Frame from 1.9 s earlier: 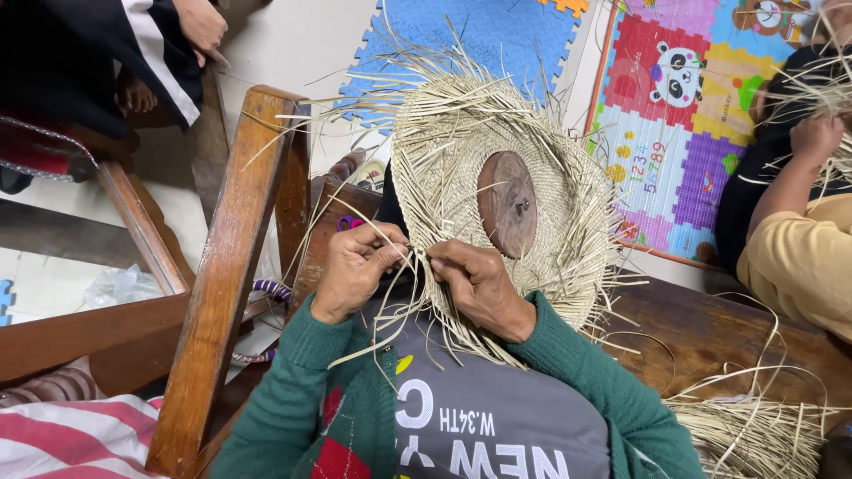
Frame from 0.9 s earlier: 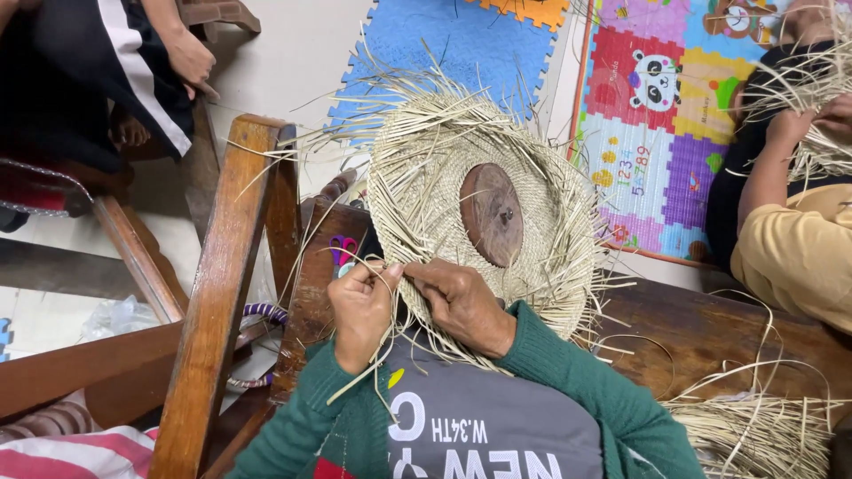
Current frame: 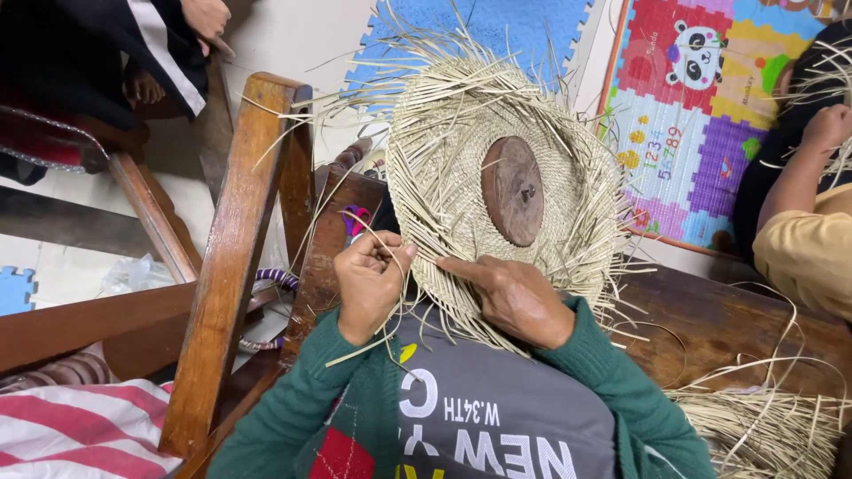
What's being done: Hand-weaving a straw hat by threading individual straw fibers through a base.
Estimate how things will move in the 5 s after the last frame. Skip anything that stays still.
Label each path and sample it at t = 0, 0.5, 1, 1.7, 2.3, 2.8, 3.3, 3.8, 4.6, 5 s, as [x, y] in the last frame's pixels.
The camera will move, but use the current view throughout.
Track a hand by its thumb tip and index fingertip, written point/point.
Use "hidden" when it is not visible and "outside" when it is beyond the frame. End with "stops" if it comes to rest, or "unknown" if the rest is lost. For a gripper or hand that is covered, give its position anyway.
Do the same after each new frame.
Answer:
left hand: [413, 248]/[402, 241] [401, 234]/[404, 259] [319, 208]/[333, 195] [417, 238]/[403, 226] [402, 241]/[404, 270] [384, 237]/[399, 259] [403, 249]/[415, 256] [402, 243]/[410, 247] [401, 247]/[410, 246] [399, 255]/[412, 254]
right hand: [487, 271]/[439, 256] [489, 280]/[440, 259] [490, 284]/[442, 260] [487, 287]/[439, 267] [489, 281]/[462, 245] [466, 266]/[420, 250] [457, 272]/[426, 259] [450, 266]/[425, 252] stops

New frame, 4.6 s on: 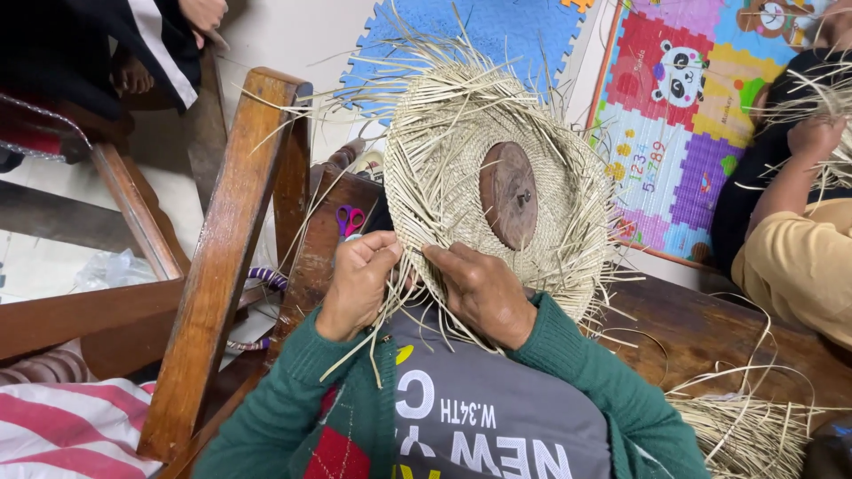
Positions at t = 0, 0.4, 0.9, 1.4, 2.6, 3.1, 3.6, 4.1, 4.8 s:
left hand: [400, 243]/[409, 243] [399, 252]/[412, 251] [405, 250]/[418, 246] [405, 241]/[417, 246] [382, 288]/[389, 293] [394, 259]/[398, 261] [409, 249]/[408, 247] [413, 249]/[400, 235] [401, 286]/[418, 255]
right hand: [448, 262]/[422, 250] [448, 265]/[420, 250] [441, 259]/[422, 252] [440, 256]/[428, 249] [437, 258]/[427, 252] [436, 257]/[426, 252] [440, 256]/[429, 252] [447, 263]/[423, 249] [468, 271]/[427, 248]

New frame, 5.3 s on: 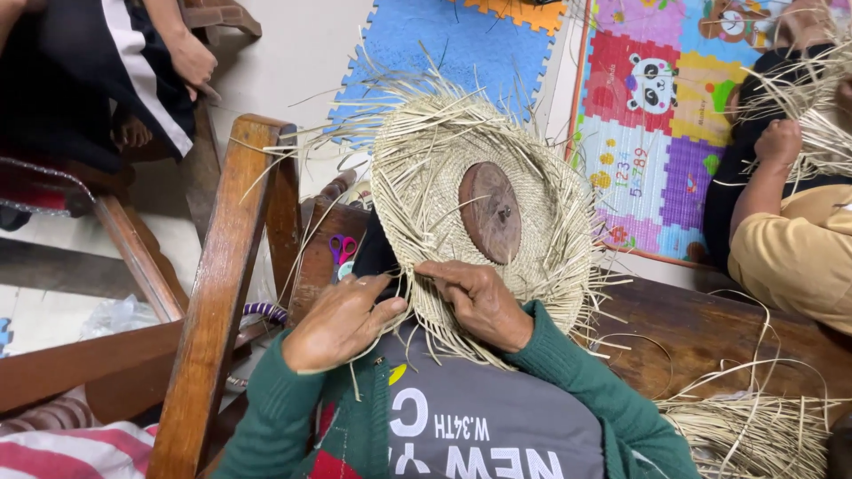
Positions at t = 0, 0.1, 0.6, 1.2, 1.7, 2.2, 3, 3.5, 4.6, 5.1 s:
left hand: [402, 298]/[390, 283] [412, 296]/[415, 286] [409, 285]/[401, 268] [399, 276]/[381, 257] [400, 274]/[381, 255] [388, 259]/[395, 282] [389, 270]/[389, 259] [391, 274]/[388, 267] [388, 271]/[388, 257] [397, 282]/[404, 264]
right hand: [455, 288]/[419, 270] [453, 285]/[420, 270] [459, 290]/[410, 270] [517, 302]/[472, 285] [568, 337]/[522, 321] [545, 273]/[539, 249] [440, 286]/[403, 276] [449, 288]/[409, 276] [436, 280]/[409, 270] [450, 296]/[428, 282]

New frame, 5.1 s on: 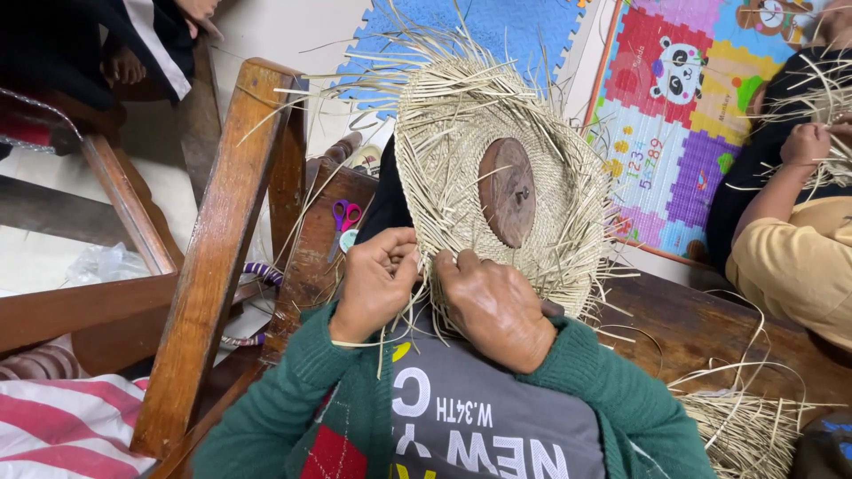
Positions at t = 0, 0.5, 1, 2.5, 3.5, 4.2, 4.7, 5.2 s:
left hand: [412, 255]/[421, 237] [405, 248]/[413, 231] [406, 253]/[415, 235] [418, 244]/[420, 244] [408, 252]/[403, 259] [398, 241]/[407, 238] [399, 240]/[407, 241] [427, 259]/[395, 239]
right hand: [468, 275]/[446, 258] [449, 255]/[431, 250] [454, 257]/[431, 255] [448, 251]/[438, 249] [444, 250]/[433, 248] [446, 249]/[435, 249] [445, 249]/[433, 247] [444, 264]/[427, 258]

